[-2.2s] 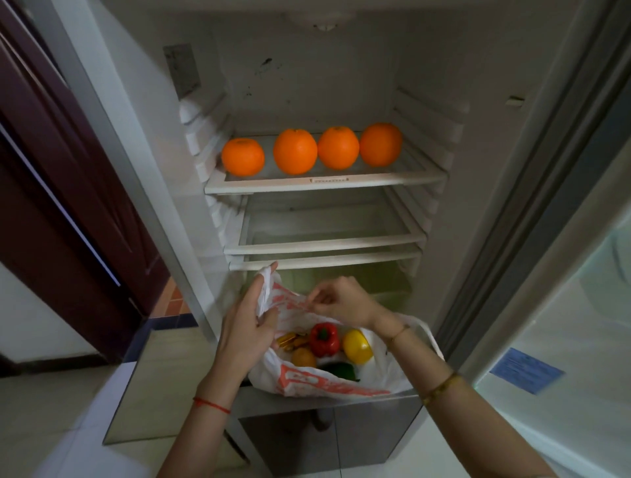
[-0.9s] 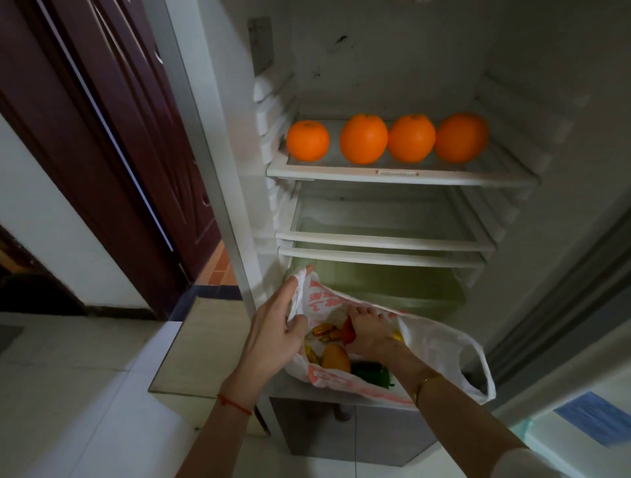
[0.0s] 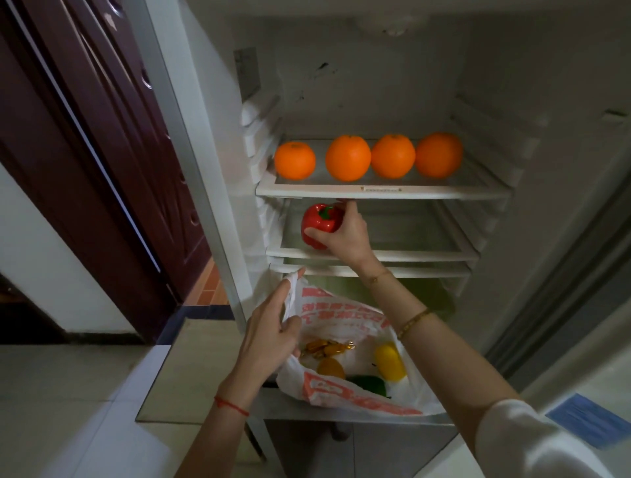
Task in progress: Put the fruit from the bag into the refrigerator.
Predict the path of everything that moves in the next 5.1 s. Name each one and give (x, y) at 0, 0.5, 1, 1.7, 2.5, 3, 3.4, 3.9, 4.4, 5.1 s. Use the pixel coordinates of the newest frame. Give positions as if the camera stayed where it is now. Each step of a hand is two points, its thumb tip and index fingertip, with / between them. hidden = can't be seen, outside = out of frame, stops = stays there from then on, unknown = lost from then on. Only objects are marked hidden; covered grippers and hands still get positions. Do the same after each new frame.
white plastic bag with red print: (350, 353) (342, 355) (365, 364) (372, 370) (359, 359) (357, 354) (358, 363) (376, 368) (370, 366) (365, 357)
red bell pepper: (320, 226) (298, 224) stops
small tan pear-like fruit: (331, 370) (331, 370) (331, 370) (329, 383) (345, 240) (335, 227) (344, 225) stops
green bell pepper: (368, 385) (368, 385) (368, 385) (368, 385) (368, 385) (368, 385) (368, 385) (368, 385) (357, 395) (390, 253)
left hand: (294, 316)/(304, 265) (289, 313)/(296, 264) (294, 332)/(303, 282) (287, 352)/(300, 317) (298, 317)/(306, 268) (296, 307)/(305, 260) (299, 318)/(310, 269) (303, 345)/(316, 296) (302, 347)/(312, 301) (315, 314)/(329, 270)
right hand: (306, 232)/(334, 199) (284, 236)/(312, 204) (325, 284)/(331, 292) (325, 388)/(342, 367) (347, 232)/(355, 232) (336, 212)/(348, 227) (360, 233)/(368, 243) (354, 391)/(358, 363) (362, 404)/(360, 368) (375, 258)/(406, 234)

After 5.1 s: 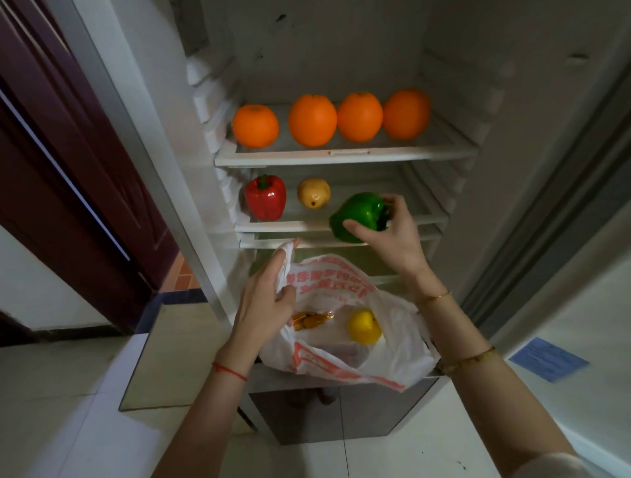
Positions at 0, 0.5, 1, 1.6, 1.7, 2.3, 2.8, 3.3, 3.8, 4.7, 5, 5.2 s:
white plastic bag with red print: (340, 323) (341, 321) (341, 324) (357, 331) (358, 330) (348, 333) (356, 324) (357, 318) (353, 321) (354, 330) (353, 324) (351, 316)
green bell pepper: (359, 217) (353, 188) stops
yellow lemon: (365, 326) (365, 326) (365, 326) (361, 327) (360, 326) (344, 297) (408, 176) (445, 111) (438, 116) stops
orange: (406, 114) (406, 114) (406, 114) (406, 114) (406, 114) (406, 114) (406, 114) (402, 108) (397, 105) stops
bunch of gold-wrapped candies: (311, 319) (311, 319) (311, 319) (311, 319) (311, 319) (311, 319) (311, 319) (311, 319) (311, 319) (311, 319) (296, 320) (293, 320)
left hand: (288, 286)/(299, 239) (286, 279)/(294, 229) (287, 289)/(295, 239) (289, 312)/(298, 263) (287, 314)/(297, 264) (293, 299)/(298, 250) (315, 272)/(323, 226) (311, 268)/(322, 218) (299, 273)/(309, 222) (269, 318)/(278, 271) (261, 326)/(267, 279) (260, 327)/(268, 290)
right hand: (346, 224)/(376, 198) (335, 196)/(365, 169) (361, 216)/(394, 197) (361, 336)/(356, 303) (368, 335)/(358, 302) (333, 314)/(348, 278) (392, 194)/(420, 156) (423, 124)/(465, 100) (420, 125)/(476, 89) (328, 323)/(324, 322) (310, 326)/(297, 325) (306, 322)/(292, 309)

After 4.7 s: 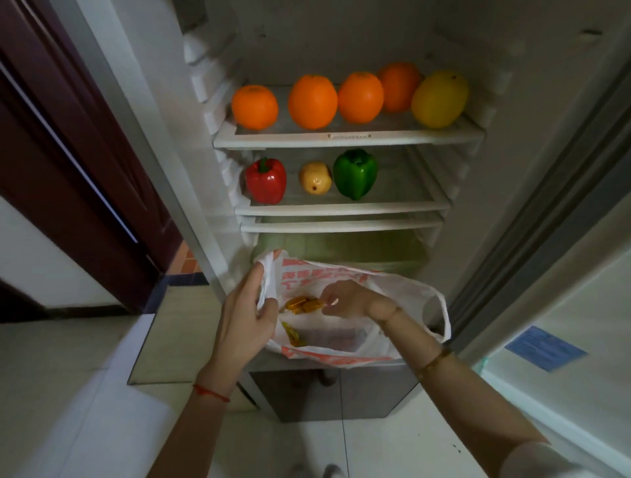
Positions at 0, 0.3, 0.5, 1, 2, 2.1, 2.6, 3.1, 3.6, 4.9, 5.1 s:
white plastic bag with red print: (350, 313) (349, 307) (347, 300) (344, 300) (345, 334) (348, 337) (361, 350) (374, 360) (374, 356) (302, 324) (304, 326)
bunch of gold-wrapped candies: (305, 305) (297, 303) (294, 303) (297, 307) (350, 315) (362, 317) (516, 389) (504, 392) (496, 394) (489, 391) (489, 391)
left hand: (266, 299)/(276, 253) (258, 307)/(266, 260) (257, 307)/(266, 272) (256, 304)/(269, 278) (292, 285)/(313, 250) (296, 284)/(316, 251) (319, 293)/(342, 263) (325, 303)/(339, 272) (308, 310)/(317, 284) (240, 315)/(241, 285) (245, 328)/(241, 318)
right hand: (326, 306)/(322, 305) (310, 309)/(297, 308) (306, 306)/(293, 293) (306, 305)/(301, 287) (346, 300)/(351, 309) (359, 304)/(363, 309) (516, 375)/(528, 384) (505, 383)/(515, 401) (507, 397)/(516, 418) (281, 341)/(289, 321) (279, 346)/(288, 327)

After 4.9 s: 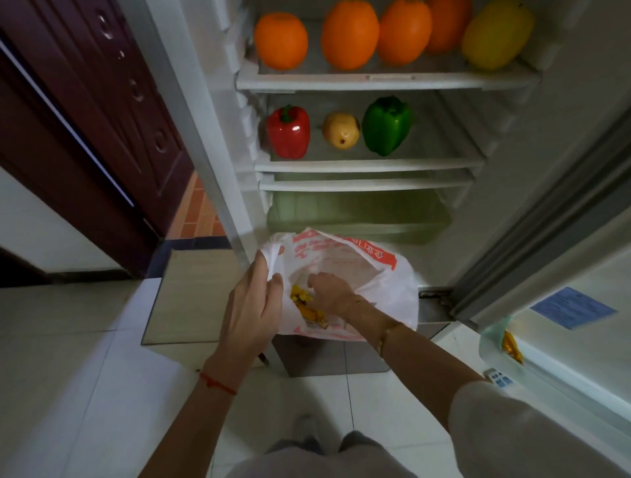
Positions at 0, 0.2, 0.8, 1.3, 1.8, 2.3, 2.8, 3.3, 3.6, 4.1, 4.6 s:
white plastic bag with red print: (340, 284) (339, 286) (335, 294) (362, 264) (395, 282) (397, 303) (417, 316) (427, 317) (426, 317) (409, 301) (389, 286)
bunch of yellow-wrapped candies: (308, 306) (303, 301) (302, 299) (334, 284) (370, 267) (383, 281) (522, 326) (518, 336) (524, 347) stops
left hand: (277, 274)/(274, 244) (279, 287)/(273, 278) (261, 274)/(267, 255) (291, 251)/(301, 220) (335, 266)/(342, 235) (344, 282)/(351, 251) (377, 285)/(379, 253) (386, 287)/(384, 264) (374, 291)/(372, 268) (345, 290)/(344, 257) (322, 282)/(330, 256)

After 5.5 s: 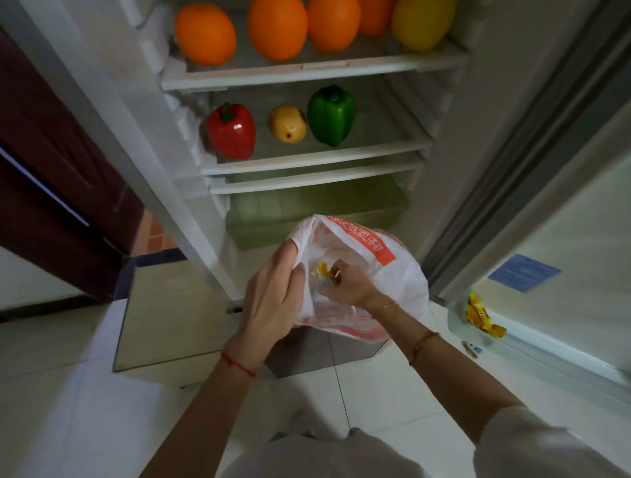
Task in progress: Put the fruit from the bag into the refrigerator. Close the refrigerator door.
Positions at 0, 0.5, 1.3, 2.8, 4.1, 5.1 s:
white plastic bag with red print: (355, 276) (358, 279) (356, 280) (311, 279) (145, 362) (183, 288)
bunch of blue and yellow candies: (325, 275) (407, 276) (481, 311) (483, 329) stops
left hand: (298, 262)/(302, 237) (353, 264)/(354, 233) (388, 272)/(379, 237) (290, 318)/(281, 283) outside (91, 294)/(95, 294)
right hand: (316, 286)/(329, 276) (401, 281)/(410, 276) (477, 318)/(498, 321) (370, 287)/(370, 288) (82, 302)/(101, 311) (126, 244)/(124, 235)

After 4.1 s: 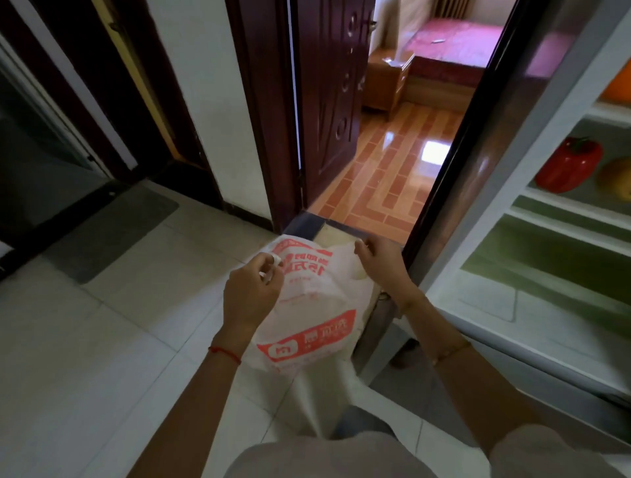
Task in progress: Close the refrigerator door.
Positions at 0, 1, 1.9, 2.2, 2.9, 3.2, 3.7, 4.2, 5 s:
white plastic bag with red print: (308, 301) (349, 258) (345, 276) stops
left hand: (282, 264)/(278, 265) (336, 235)/(333, 236) (321, 221)/(328, 210) (342, 256)/(351, 241) outside outside outside unknown
right hand: (358, 241)/(360, 255) (368, 212)/(367, 204) (379, 245)/(396, 231) (418, 307)/(444, 294) outside outside unknown

